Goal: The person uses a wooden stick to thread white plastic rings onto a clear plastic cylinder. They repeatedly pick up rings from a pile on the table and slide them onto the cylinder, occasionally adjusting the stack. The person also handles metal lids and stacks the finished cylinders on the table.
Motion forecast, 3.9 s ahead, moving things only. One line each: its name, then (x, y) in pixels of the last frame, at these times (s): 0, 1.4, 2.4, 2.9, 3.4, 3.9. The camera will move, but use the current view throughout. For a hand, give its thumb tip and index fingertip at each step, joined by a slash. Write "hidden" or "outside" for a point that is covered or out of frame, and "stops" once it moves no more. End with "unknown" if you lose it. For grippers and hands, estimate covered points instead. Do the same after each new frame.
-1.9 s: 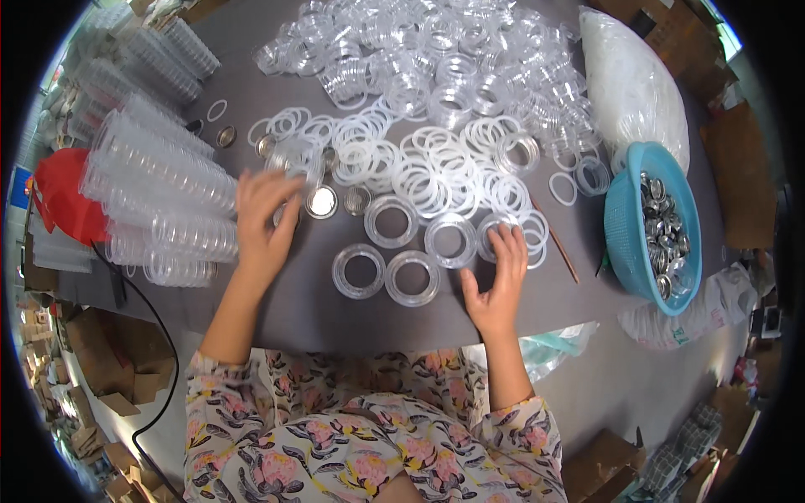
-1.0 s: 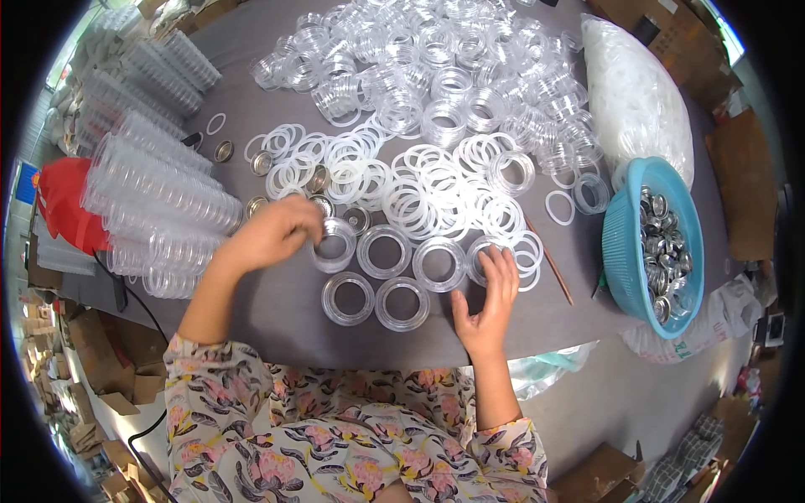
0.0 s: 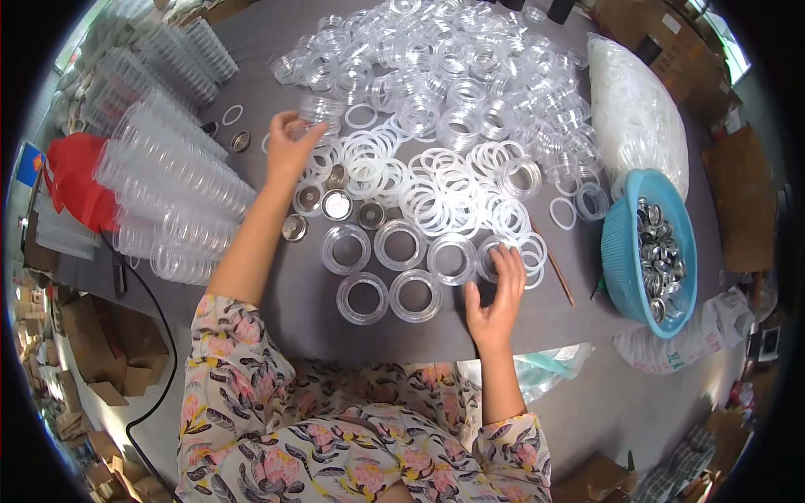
clear plastic ring: (346, 249) (346, 249) (346, 249) (346, 249) (382, 211) (382, 215)
clear plastic ring: (322, 116) (328, 280) (328, 280) (347, 288) (365, 257) (362, 259)
clear plastic ring: hidden hidden (287, 273) (308, 260) (333, 218) (336, 219)
clear plastic ring: (362, 298) (362, 298) (362, 298) (390, 318) (409, 282) (408, 287)
clear plastic ring: (415, 296) (415, 296) (415, 296) (437, 299) (458, 275) (459, 279)
clear plastic ring: (452, 259) (452, 259) (452, 259) (452, 259) (475, 232) (474, 235)
left hand: (328, 129)/(294, 111) (328, 175)/(326, 156) (278, 268)/(266, 245) (365, 321)/(340, 259) (378, 289)/(370, 220) (418, 122)/(408, 74)
right hand: (469, 282)/(493, 253) (471, 281)/(495, 252) (472, 282)/(496, 253) (407, 319)/(439, 268) (431, 287)/(464, 243) (441, 306)/(483, 263)

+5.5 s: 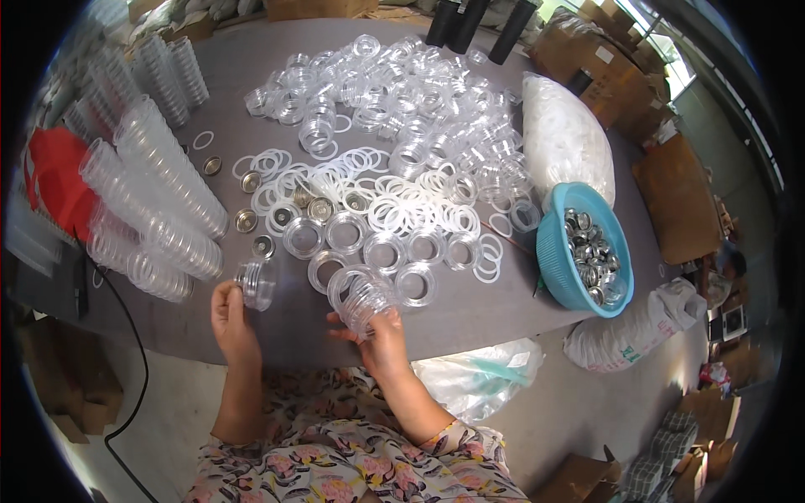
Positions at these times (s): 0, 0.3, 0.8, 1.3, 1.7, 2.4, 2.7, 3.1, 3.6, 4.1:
clear plastic ring: (255, 284) (269, 298) (258, 291) (271, 277) stops
clear plastic ring: hidden hidden hidden hidden hidden (284, 341) (297, 329) (308, 321) (319, 308) (319, 308)
stack of clear plastic rings: (362, 301) (365, 305) (362, 308) (317, 331) (312, 342) (336, 340) (350, 339) (351, 335) (335, 339) (261, 336)
left hand: (249, 294)/(248, 288) (281, 318)/(275, 302) (256, 288)/(255, 281) (289, 319)/(288, 286) (274, 323)/(294, 301) (277, 332)/(278, 305) (279, 325)/(277, 302) (293, 328)/(276, 304) (335, 371)/(329, 350) (239, 325)/(247, 332)
right hand: (358, 311)/(361, 278) (362, 318)/(363, 285) (359, 320)/(359, 289) (325, 337)/(325, 292) (323, 348)/(316, 307) (344, 337)/(333, 307) (354, 330)/(346, 308) (354, 326)/(355, 305) (341, 335)/(341, 308) (350, 334)/(340, 317)

